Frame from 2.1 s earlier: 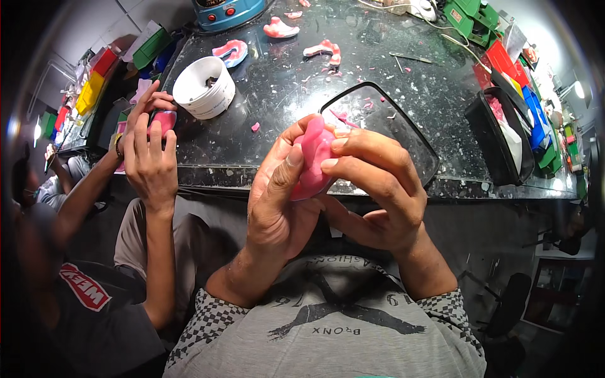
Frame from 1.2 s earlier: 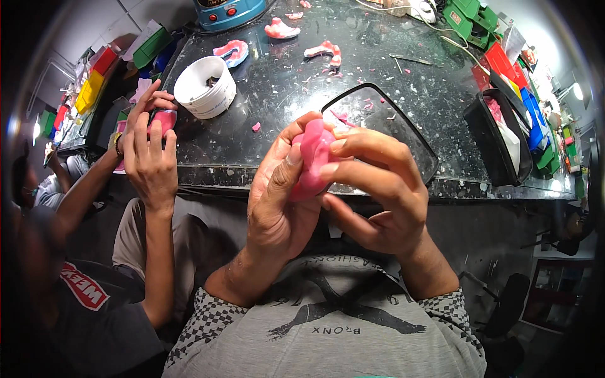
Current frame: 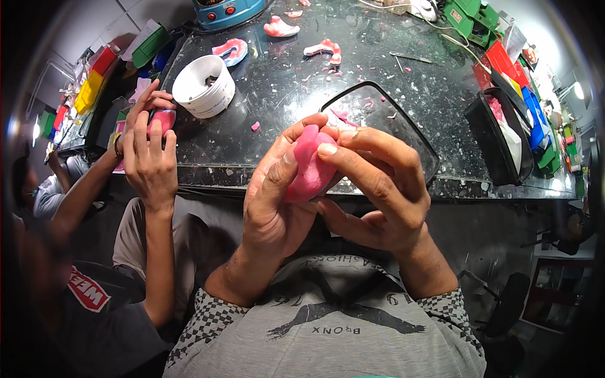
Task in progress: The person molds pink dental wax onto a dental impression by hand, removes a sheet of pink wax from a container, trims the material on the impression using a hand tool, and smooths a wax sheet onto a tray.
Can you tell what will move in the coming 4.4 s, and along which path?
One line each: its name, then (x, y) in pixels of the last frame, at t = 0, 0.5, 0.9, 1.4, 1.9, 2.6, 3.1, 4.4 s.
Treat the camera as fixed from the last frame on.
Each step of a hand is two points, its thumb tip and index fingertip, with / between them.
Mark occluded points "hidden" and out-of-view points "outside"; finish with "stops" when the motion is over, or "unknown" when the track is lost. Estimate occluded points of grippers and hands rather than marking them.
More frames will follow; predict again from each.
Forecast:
pink wax tray with handle on blue dental cast: (310, 166) (313, 176) (311, 179) (311, 178) (314, 176) (332, 148) (333, 145) (302, 109)
left hand: (276, 149)/(311, 113) (282, 128)/(343, 140) (290, 129)/(346, 141) (283, 129)/(340, 142) (285, 130)/(343, 143) (239, 108)/(326, 100) (327, 184)/(287, 114) (305, 139)/(293, 107)
right hand: (322, 191)/(326, 149) (333, 185)/(340, 152) (335, 191)/(335, 169) (333, 198)/(331, 178) (339, 191)/(341, 165) (342, 181)/(361, 110) (340, 182)/(363, 124) (339, 161)/(346, 110)

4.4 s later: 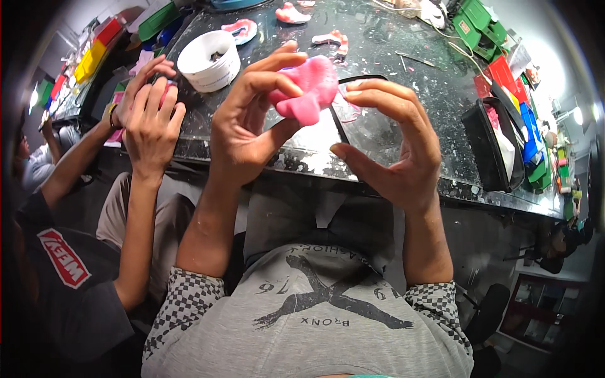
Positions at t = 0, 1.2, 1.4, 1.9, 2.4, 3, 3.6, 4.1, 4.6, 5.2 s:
pink wax tray with handle on blue dental cast: (307, 90) (308, 110) (303, 110) (294, 89) (345, 91) (307, 79) (319, 86) (326, 88) (333, 87) (285, 119)
black rectangular lid: (369, 128) (369, 128) (369, 128) (369, 128) (369, 128) (390, 123) (399, 120) stops
left hand: (306, 119)/(299, 86) (303, 130)/(314, 93) (308, 134)/(318, 89) (305, 108)/(294, 83) (324, 113)/(294, 62) (307, 85)/(313, 69) (324, 94)/(334, 72) (325, 97)/(334, 74) (326, 96)/(339, 74) (307, 79)/(309, 116)
right hand: (338, 144)/(353, 92) (319, 119)/(311, 93) (321, 121)/(312, 96) (342, 138)/(364, 104) (359, 87)/(341, 75) (365, 134)/(377, 111) (334, 25)/(328, 25) (332, 42)/(323, 44) (337, 27)/(337, 33) (366, 164)/(350, 178)

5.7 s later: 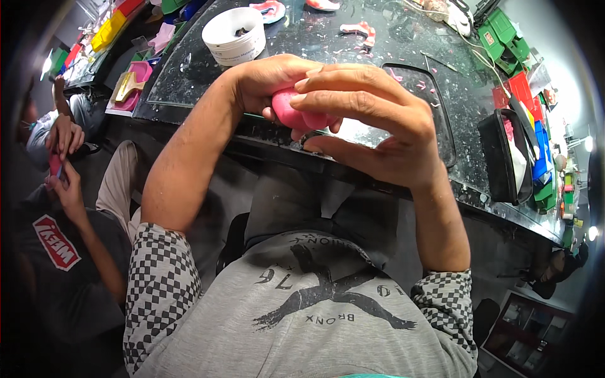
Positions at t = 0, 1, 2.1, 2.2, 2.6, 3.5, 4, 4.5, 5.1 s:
pink wax tray with handle on blue dental cast: (298, 111) (297, 108) (283, 106) (280, 107) (288, 109) (291, 108) (298, 107) (294, 107) (293, 109)
left hand: (329, 69)/(340, 100) (329, 67)/(332, 106) (326, 72)/(335, 97) (325, 74)/(334, 99) (328, 70)/(334, 96) (328, 67)/(331, 100) (317, 72)/(331, 93) (324, 71)/(339, 95) (324, 70)/(333, 100)
right hand: (316, 140)/(304, 95) (312, 120)/(288, 92) (305, 124)/(281, 105) (305, 125)/(278, 107) (301, 124)/(280, 100) (302, 125)/(285, 95) (306, 118)/(292, 79) (315, 114)/(298, 85) (310, 122)/(292, 92)

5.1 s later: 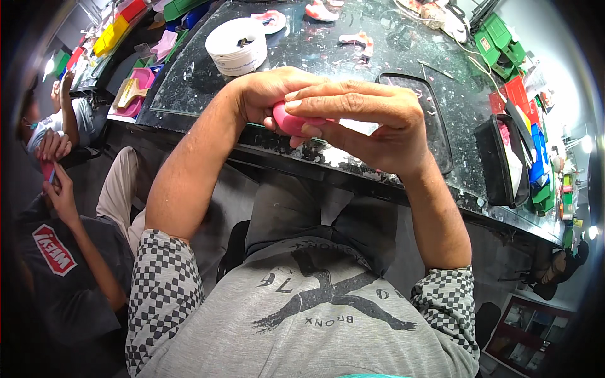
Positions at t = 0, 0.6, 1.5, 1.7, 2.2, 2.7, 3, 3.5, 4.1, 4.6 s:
pink wax tray with handle on blue dental cast: (296, 119) (271, 110) (167, 92) (168, 91) (175, 87) (174, 90) (171, 89) (164, 92) stops
left hand: (325, 80)/(333, 110) (285, 67)/(311, 124) (138, 131)/(180, 127) (150, 126)/(154, 118) (174, 109)/(166, 88) (157, 129)/(152, 112) (113, 173)/(112, 160) (174, 175)/(176, 166) (297, 195)/(283, 176) (340, 269)/(376, 227)
right hand: (312, 131)/(296, 103) (328, 129)/(335, 56) (171, 113)/(168, 90) (173, 103)/(171, 86) (181, 101)/(180, 80) (175, 103)/(174, 71) (177, 102)/(169, 62) (208, 187)/(182, 161) (339, 245)/(345, 223) (396, 276)/(381, 248)

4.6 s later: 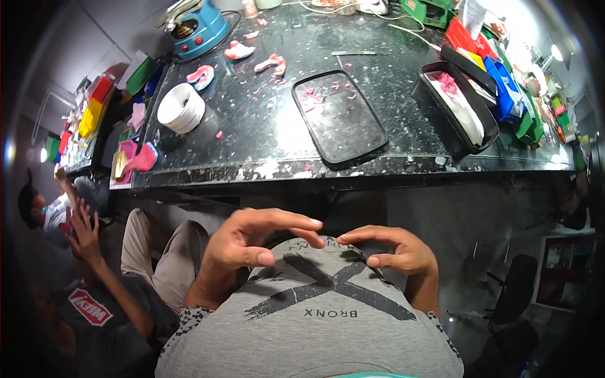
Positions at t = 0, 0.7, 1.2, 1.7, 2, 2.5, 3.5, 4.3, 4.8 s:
curved pink and white denture piece: (272, 63) (272, 63) (272, 63) (272, 63) (272, 63) (272, 63) (293, 33) hidden hidden
small pink wax bit: (218, 134) (227, 135) (233, 136) hidden hidden hidden hidden hidden hidden
left hand: (272, 258)/(308, 218) (224, 131)/(218, 129) (231, 136)/(227, 133) (238, 140)/(235, 135) (259, 120)/(254, 117) (280, 94)/(277, 95) (284, 32)/(291, 29) (301, 43)/(299, 33) (272, 37)/(271, 35)
right hand: (364, 260)/(345, 236) (348, 92)/(346, 84) (316, 103)/(303, 88) (317, 102)/(307, 97) (323, 107)/(314, 94) (329, 89)/(315, 81) (310, 45)/(309, 55) (313, 51)/(325, 54) (249, 57)/(227, 46)

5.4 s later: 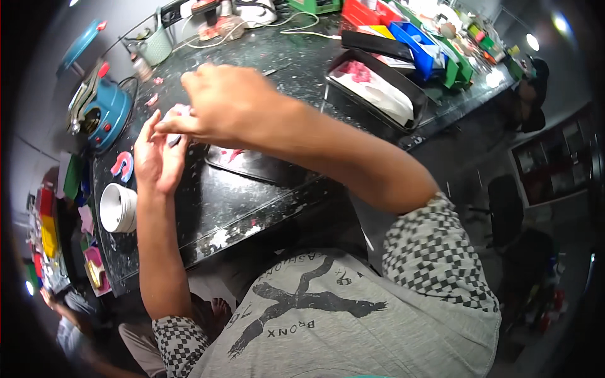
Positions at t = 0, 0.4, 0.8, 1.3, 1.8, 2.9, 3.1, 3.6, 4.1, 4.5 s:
pink and white dental model: (177, 123) (178, 186) (208, 165) stops
white translucent paper sheets: (380, 93) (372, 94) (364, 74) (368, 67) (360, 60) (343, 46) (338, 45) (327, 49) (320, 47) (318, 46)
left hand: (153, 108)/(169, 105) (170, 172)/(174, 167) (303, 97)/(284, 43) (368, 58)/(357, 51) (356, 35)/(350, 33) (346, 46)/(338, 37) (339, 46)/(330, 38) (321, 42)/(313, 35) (318, 42)/(308, 31) (320, 39)/(311, 29)
right hand: (173, 121)/(202, 85) (394, 110)/(388, 96) (382, 57)/(377, 49) (402, 119)/(400, 98) (398, 93)/(390, 94) (365, 86)/(359, 76) (358, 92)/(353, 78) (363, 93)/(364, 87) (359, 93)/(352, 85) (358, 89)/(351, 81)

